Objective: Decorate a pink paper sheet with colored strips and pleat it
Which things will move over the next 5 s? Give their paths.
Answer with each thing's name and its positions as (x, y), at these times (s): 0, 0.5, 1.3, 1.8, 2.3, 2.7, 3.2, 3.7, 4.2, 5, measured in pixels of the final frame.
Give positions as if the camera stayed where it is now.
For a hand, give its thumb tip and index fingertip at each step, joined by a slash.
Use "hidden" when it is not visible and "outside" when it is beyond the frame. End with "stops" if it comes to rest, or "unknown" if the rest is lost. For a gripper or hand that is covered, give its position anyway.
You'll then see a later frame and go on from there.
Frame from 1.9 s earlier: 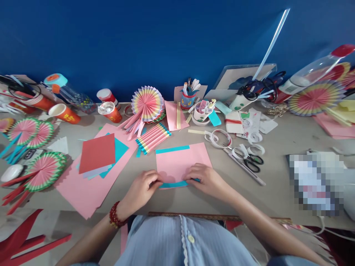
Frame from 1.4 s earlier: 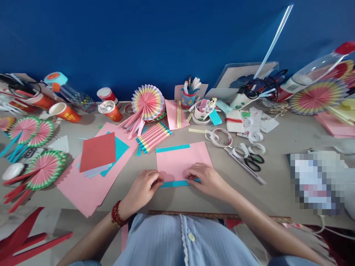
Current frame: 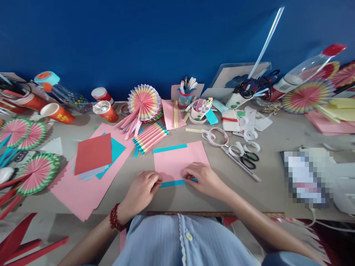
left hand: (159, 181)/(161, 182) (159, 181)/(161, 182) (157, 182)/(159, 180) (168, 188)/(180, 187) (178, 193)/(184, 186) (180, 191)/(186, 185) (169, 197)/(177, 195) (152, 199)/(162, 200) (151, 193)/(160, 192) (153, 172)/(162, 167)
right hand: (187, 178)/(186, 180) (187, 178)/(185, 180) (186, 179)/(186, 179) (188, 179)/(185, 179) (195, 175)/(192, 176) (198, 177)/(194, 177) (205, 181)/(198, 182) (205, 183)/(198, 184) (199, 179)/(194, 180) (196, 152)/(192, 154)

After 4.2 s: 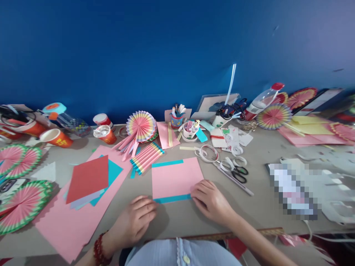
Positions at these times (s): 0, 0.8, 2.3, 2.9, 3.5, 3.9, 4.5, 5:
pink paper sheet: (177, 180) (177, 180) (177, 180) (177, 180) (177, 180) (177, 180) (180, 184) (173, 200)
short blue paper strip: (133, 173) (133, 173) (122, 167) (183, 194) (191, 179) (189, 182) (195, 177) (191, 186)
left hand: (148, 217)/(158, 215) (151, 192)/(159, 187) (120, 169)/(118, 172) (175, 193)/(177, 196) (182, 178)/(184, 180) (186, 183)/(186, 173) (179, 187)/(185, 177) (172, 196)/(177, 189)
right hand: (196, 196)/(191, 199) (190, 169)/(187, 171) (189, 169)/(186, 171) (183, 197)/(175, 187) (190, 181)/(186, 181) (199, 180)/(187, 180) (198, 177)/(198, 179) (191, 186)/(190, 187)

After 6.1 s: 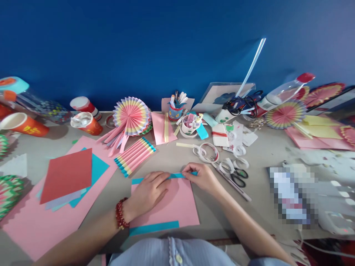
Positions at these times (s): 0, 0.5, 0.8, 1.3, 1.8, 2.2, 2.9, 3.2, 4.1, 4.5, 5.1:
left hand: (166, 188)/(172, 182) (166, 188)/(172, 182) (167, 188)/(172, 182) (166, 187)/(174, 180) (166, 187)/(174, 179) (166, 186)/(174, 178) (166, 186)/(174, 178) (165, 186)/(174, 179) (167, 190)/(175, 180) (182, 193)/(191, 182) (185, 185)/(186, 175)
right hand: (184, 174)/(184, 175) (184, 173)/(184, 175) (184, 173)/(183, 176) (184, 173)/(183, 176) (185, 173)/(183, 175) (185, 173)/(183, 175) (189, 173)/(187, 171) (189, 174)/(187, 171) (192, 173)/(190, 170) (192, 172)/(189, 170) (192, 174)/(187, 173)

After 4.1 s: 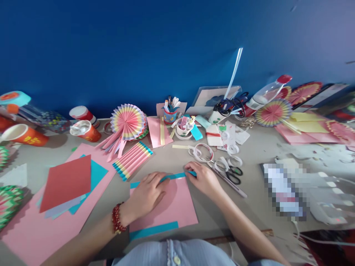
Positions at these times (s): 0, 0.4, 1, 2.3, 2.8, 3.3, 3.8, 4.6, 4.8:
left hand: (165, 191)/(172, 181) (180, 193)/(187, 182) (181, 184)/(182, 175) (177, 177)/(183, 176) (178, 177)/(182, 178) stops
right hand: (189, 173)/(186, 171) (189, 172)/(186, 170) (188, 174)/(183, 174) (195, 180)/(185, 177) (193, 181)/(184, 177) (193, 181)/(184, 177) (192, 181)/(184, 178) (197, 179)/(185, 172) (194, 181)/(184, 177)

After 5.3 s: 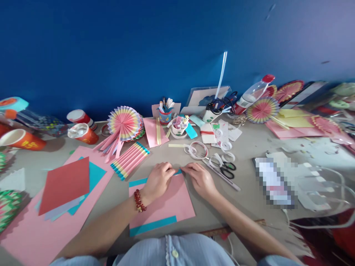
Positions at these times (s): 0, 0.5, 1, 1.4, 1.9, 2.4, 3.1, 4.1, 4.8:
short blue paper strip: (179, 171) (179, 172) (179, 171) (187, 168) (191, 168) (190, 170) (193, 173) (190, 192) (190, 198)
left hand: (173, 173)/(178, 173) (173, 173)/(178, 173) (174, 172)/(180, 169) (178, 178)/(184, 164) (178, 176)/(182, 173) (179, 176)/(180, 174) (179, 176)/(181, 174) (181, 191)/(180, 194) (166, 209)/(175, 199)
right hand: (192, 174)/(179, 169) (192, 176)/(181, 173) (190, 175)/(182, 169) (185, 173)/(184, 169) (194, 165)/(192, 160) (195, 168)/(193, 169) (199, 171)/(197, 172) (191, 190)/(188, 190) (192, 197)/(188, 196)

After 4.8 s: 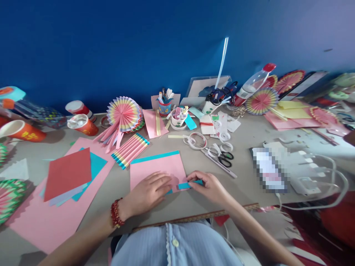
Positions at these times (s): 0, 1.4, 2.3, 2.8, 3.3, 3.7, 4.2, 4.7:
short blue paper strip: (189, 185) (182, 188) stops

